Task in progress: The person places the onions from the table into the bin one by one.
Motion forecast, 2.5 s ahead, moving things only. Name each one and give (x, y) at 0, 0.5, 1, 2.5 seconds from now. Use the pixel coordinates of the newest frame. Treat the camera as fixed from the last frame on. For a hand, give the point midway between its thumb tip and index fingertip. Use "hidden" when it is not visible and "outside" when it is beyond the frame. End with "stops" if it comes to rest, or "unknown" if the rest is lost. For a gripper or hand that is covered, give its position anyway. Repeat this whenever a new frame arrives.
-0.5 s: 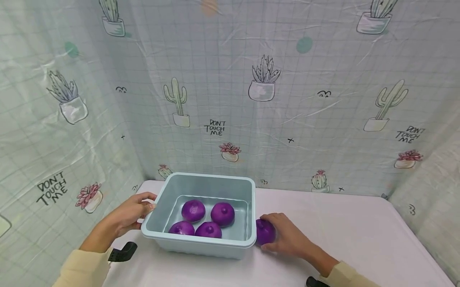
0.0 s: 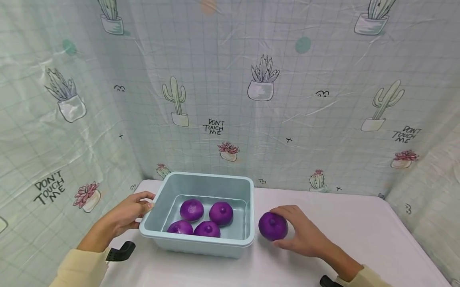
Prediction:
purple onion: (273, 226) (277, 216) (256, 205) (232, 229)
right hand: (269, 228) (275, 219) (255, 208) (230, 222)

